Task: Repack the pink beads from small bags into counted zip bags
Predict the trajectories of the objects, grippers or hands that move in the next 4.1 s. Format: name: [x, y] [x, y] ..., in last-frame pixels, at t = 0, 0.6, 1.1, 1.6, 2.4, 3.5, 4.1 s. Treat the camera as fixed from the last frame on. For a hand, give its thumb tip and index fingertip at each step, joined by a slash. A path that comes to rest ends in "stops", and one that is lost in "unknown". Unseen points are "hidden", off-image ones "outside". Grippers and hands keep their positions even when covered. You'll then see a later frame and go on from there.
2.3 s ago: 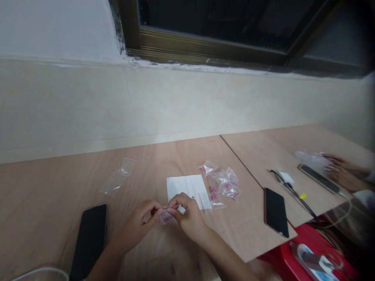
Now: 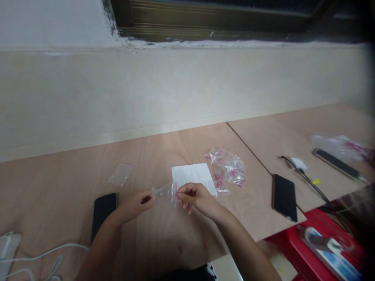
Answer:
small clear zip bag: [165, 194] [176, 215] [170, 207] [173, 211] [174, 199] [170, 195] [172, 193]
left hand: [154, 200]/[150, 206] [161, 208]/[156, 212] [165, 209]/[161, 217] [173, 218]/[178, 198] [176, 207]/[177, 191] [174, 204]/[175, 189] [176, 203]/[177, 189]
right hand: [177, 196]/[178, 198] [173, 210]/[179, 216] [171, 210]/[181, 217] [178, 204]/[183, 213] [181, 199]/[179, 194] [195, 183]/[192, 182] [192, 183]/[189, 183]

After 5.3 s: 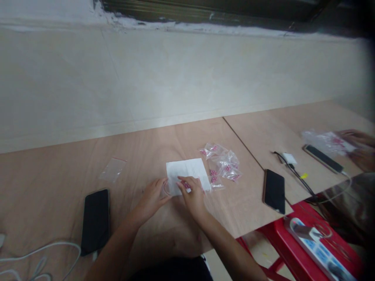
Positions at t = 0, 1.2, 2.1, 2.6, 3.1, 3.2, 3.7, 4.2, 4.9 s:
small clear zip bag: [166, 188] [164, 189] [165, 187] [163, 188] [165, 189] [165, 187] [163, 187] [160, 190] [161, 212]
left hand: [169, 196]/[170, 182] [168, 196]/[168, 183] [168, 194]/[168, 182] [165, 195]/[166, 181] [169, 195]/[169, 182] [169, 194]/[169, 182] [166, 194]/[166, 181] [164, 196]/[157, 181] [161, 205]/[161, 208]
right hand: [180, 184]/[177, 180] [184, 180]/[182, 180] [172, 179]/[170, 180] [185, 184]/[182, 184] [174, 183]/[172, 183] [179, 181]/[176, 180] [178, 179]/[175, 179] [169, 191]/[167, 191] [164, 200]/[164, 205]

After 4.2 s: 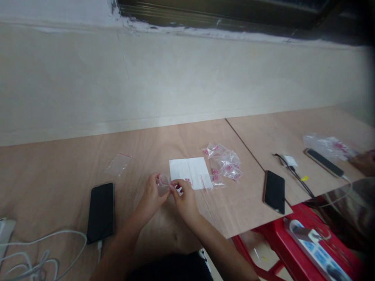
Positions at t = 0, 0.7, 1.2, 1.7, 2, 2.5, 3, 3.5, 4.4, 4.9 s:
small clear zip bag: [163, 184] [166, 203] [166, 198] [167, 197] [169, 203] [166, 193] [192, 165] [228, 162] hidden hidden
small clear zip bag: [118, 165] [118, 165] [118, 165] [118, 165] [118, 165] [118, 165] [118, 165] [111, 167] [144, 173] [172, 197]
pile of clear bags with pink beads: [223, 161] [223, 161] [223, 161] [223, 161] [223, 161] [223, 161] [223, 161] [220, 157] [217, 154] [218, 154]
left hand: [167, 190]/[161, 176] [165, 197]/[165, 200] [159, 192]/[162, 194] [157, 194]/[158, 196] [167, 198]/[166, 204] [157, 188]/[160, 190] [145, 164]/[146, 166] [131, 158]/[131, 158] [144, 176]/[143, 175] [175, 200]/[172, 206]
right hand: [173, 185]/[171, 186] [168, 193]/[168, 197] [171, 190]/[172, 191] [173, 193]/[172, 190] [170, 193]/[170, 196] [174, 186]/[178, 189] [203, 157]/[203, 162] [220, 165]/[229, 160] [212, 168]/[212, 165] [172, 197]/[174, 205]

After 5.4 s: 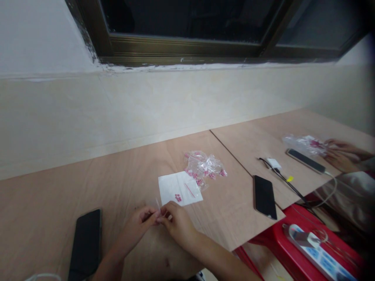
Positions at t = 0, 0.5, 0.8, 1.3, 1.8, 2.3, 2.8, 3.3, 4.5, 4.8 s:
small clear zip bag: [159, 212] [157, 218] [159, 209] [160, 208] [158, 205] [162, 205] [159, 204] [162, 202] stops
left hand: [160, 214]/[160, 220] [159, 216]/[156, 223] [152, 216]/[152, 215] [164, 218]/[162, 196] [159, 214]/[162, 196] [161, 213]/[166, 196] [159, 213]/[163, 196] stops
right hand: [160, 219]/[159, 218] [161, 217]/[159, 228] [168, 211]/[166, 216] [169, 204]/[167, 211] [183, 200]/[180, 200] [172, 201]/[171, 199] [181, 201]/[178, 199] [177, 197]/[176, 197] stops

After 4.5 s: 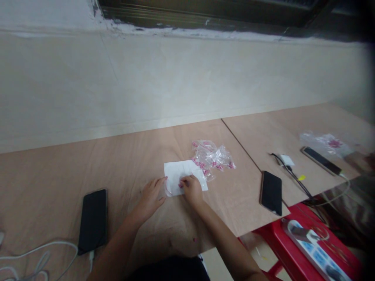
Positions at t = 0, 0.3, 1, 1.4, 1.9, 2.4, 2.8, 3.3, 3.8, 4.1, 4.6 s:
small clear zip bag: [166, 187] [166, 187] [167, 186] [165, 187] [165, 187] [167, 186] [163, 188] [165, 188] [163, 189] [161, 189] [158, 196]
left hand: [163, 196]/[168, 181] [163, 197]/[167, 181] [163, 196]/[168, 181] [162, 195]/[167, 180] [163, 195]/[167, 180] [163, 196]/[167, 181] [161, 196]/[164, 180] [162, 195]/[166, 180] [162, 197]/[164, 180] [162, 195]/[158, 179] [152, 194]/[153, 196]
right hand: [185, 182]/[180, 183] [184, 183]/[180, 182] [181, 181]/[178, 181] [187, 176]/[184, 174] [176, 181]/[174, 179] [173, 181]/[172, 182] [183, 186]/[181, 185] [178, 184]/[176, 181] [175, 184]/[174, 185] [166, 190]/[168, 184] [166, 194]/[166, 194]

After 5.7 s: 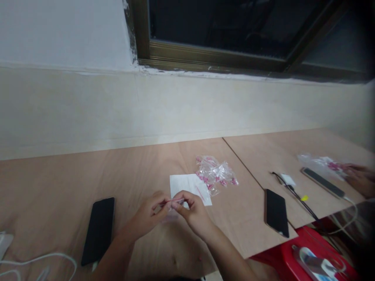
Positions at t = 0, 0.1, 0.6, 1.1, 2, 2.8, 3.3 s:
small clear zip bag: [171, 210] [173, 209] [172, 208] [181, 196] [202, 165] hidden hidden
black smartphone with white cable: [98, 230] [98, 230] [98, 230] [98, 230] [98, 230] [101, 217] [105, 205]
left hand: [171, 204]/[170, 212] [172, 205]/[172, 212] [167, 199]/[169, 204] [166, 197]/[170, 200] [168, 226]/[178, 218] [115, 209]/[103, 201] [100, 205]/[98, 197]
right hand: [173, 204]/[174, 205] [173, 204]/[175, 207] [179, 199]/[181, 201] [191, 182]/[191, 189] [200, 183]/[200, 174] [212, 209]/[210, 206] [211, 211]/[212, 205]

